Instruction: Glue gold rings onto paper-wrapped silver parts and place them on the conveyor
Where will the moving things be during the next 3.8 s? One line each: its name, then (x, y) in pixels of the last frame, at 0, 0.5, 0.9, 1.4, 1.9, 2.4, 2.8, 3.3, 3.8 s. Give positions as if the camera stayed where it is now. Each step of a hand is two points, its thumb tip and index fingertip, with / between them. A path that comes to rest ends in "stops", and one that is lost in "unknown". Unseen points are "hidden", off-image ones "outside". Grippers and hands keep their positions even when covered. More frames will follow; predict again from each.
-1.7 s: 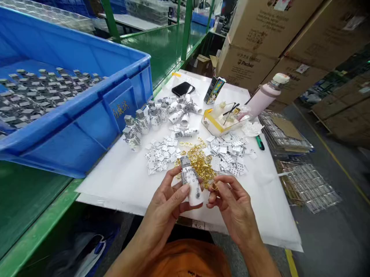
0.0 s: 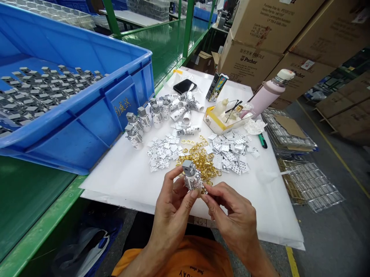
white patterned cylindrical part with gray top: (192, 178) (185, 174) (182, 170) (181, 169) (179, 170) (180, 173) (182, 173) (184, 175) (179, 173)
small gold ring: (203, 192) (197, 187) (197, 184) (197, 183) (192, 183) (191, 185) (190, 187) (191, 189) (187, 199)
thin black applicator stick: (236, 105) (236, 105) (236, 105) (236, 105) (236, 105) (232, 106) (215, 164) (253, 128) (238, 102)
left hand: (199, 188)/(187, 173) (186, 179)/(175, 162) (186, 177)/(175, 160) (186, 179)/(173, 161) (181, 176)/(170, 160) (187, 184)/(174, 159) (196, 186)/(178, 159) (197, 186)/(178, 161) (186, 178)/(177, 162)
right hand: (206, 196)/(202, 192) (200, 195)/(196, 179) (200, 190)/(195, 186) (198, 190)/(196, 186) (201, 178)/(199, 173) (235, 99)/(236, 104) (232, 150)/(227, 150) (264, 120)/(259, 121) (250, 91)/(245, 97)

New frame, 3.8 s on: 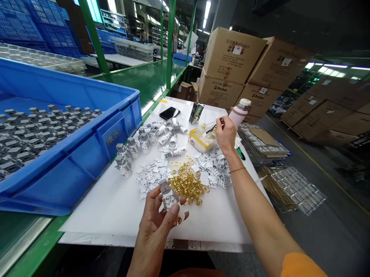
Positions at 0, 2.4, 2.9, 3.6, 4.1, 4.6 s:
white patterned cylindrical part with gray top: (169, 196) (190, 204) stops
left hand: (176, 199)/(167, 186) (189, 199)/(188, 191) stops

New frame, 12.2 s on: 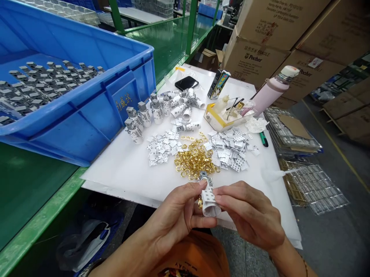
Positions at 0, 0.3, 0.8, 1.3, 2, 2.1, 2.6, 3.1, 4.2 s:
white patterned cylindrical part with gray top: hidden (206, 195) (186, 180) (171, 177) (160, 168) (160, 167) (174, 165) (184, 173) (192, 177)
small white dotted panel: (209, 198) (210, 200) (193, 190) (177, 187) hidden hidden hidden hidden hidden
small white dotted panel: hidden hidden hidden hidden (178, 138) (180, 141) (199, 162) (200, 179) (197, 182)
right hand: (227, 204)/(214, 201) (226, 217)/(211, 213) (208, 133)/(207, 139) (179, 136)/(173, 137) (178, 138)/(179, 142) (180, 139)/(181, 143) (203, 165)/(204, 160) (205, 183)/(205, 179) (213, 193)/(203, 184)

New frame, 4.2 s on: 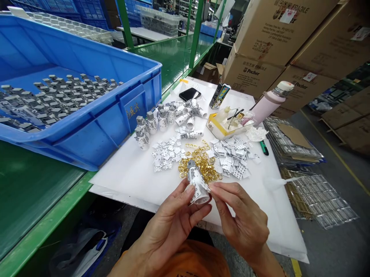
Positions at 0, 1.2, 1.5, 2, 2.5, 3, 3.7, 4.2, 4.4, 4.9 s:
white patterned cylindrical part with gray top: (197, 183) (199, 180) (206, 174) (206, 178) (203, 175) stops
white squeeze glue bottle: (274, 183) (274, 183) (274, 183) (274, 183) (277, 182) (271, 190) (257, 190) stops
small white dotted panel: (203, 187) (194, 194) (200, 184) (202, 188) (196, 187) stops
left hand: (196, 188)/(198, 176) (196, 188)/(189, 177) (197, 189)/(193, 190) (199, 190)/(196, 194) (196, 185)/(192, 190) stops
right hand: (217, 199)/(209, 188) (204, 195)/(204, 176) (202, 191)/(215, 174) (207, 198)/(217, 175) (282, 185)/(298, 184) (282, 186)/(267, 188) (255, 186)/(250, 183) stops

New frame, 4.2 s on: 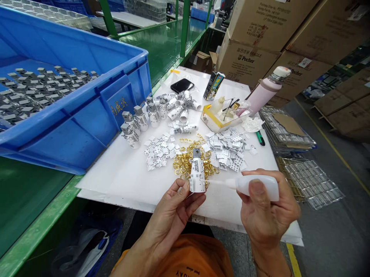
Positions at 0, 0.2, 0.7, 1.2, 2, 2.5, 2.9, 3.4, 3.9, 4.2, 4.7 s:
white patterned cylindrical part with gray top: (197, 172) (197, 172) (197, 171) (197, 171) (197, 172) (177, 172) (142, 164) (144, 169) (164, 160) (167, 162) (166, 162)
small gold ring: (207, 185) (207, 185) (207, 185) hidden hidden (187, 185) (154, 176) (156, 181) hidden hidden hidden
white squeeze glue bottle: (254, 186) (255, 187) (255, 188) (260, 195) (257, 197) (258, 189) (259, 185) (259, 180) stops
small white dotted panel: (193, 184) (193, 184) (192, 184) (192, 184) (192, 185) (171, 186) hidden hidden hidden hidden hidden
left hand: (193, 185)/(188, 184) (193, 185)/(187, 185) (193, 185)/(187, 186) (192, 184)/(186, 185) (192, 185)/(187, 186) (169, 186)/(166, 186) (137, 184)/(132, 182) (140, 186)/(135, 189) (160, 176)/(158, 180) (164, 177)/(161, 182) (162, 178)/(160, 183)
right hand: (253, 180)/(246, 178) (254, 181)/(246, 179) (253, 181)/(245, 180) (258, 187)/(249, 184) (255, 188)/(249, 185) unknown

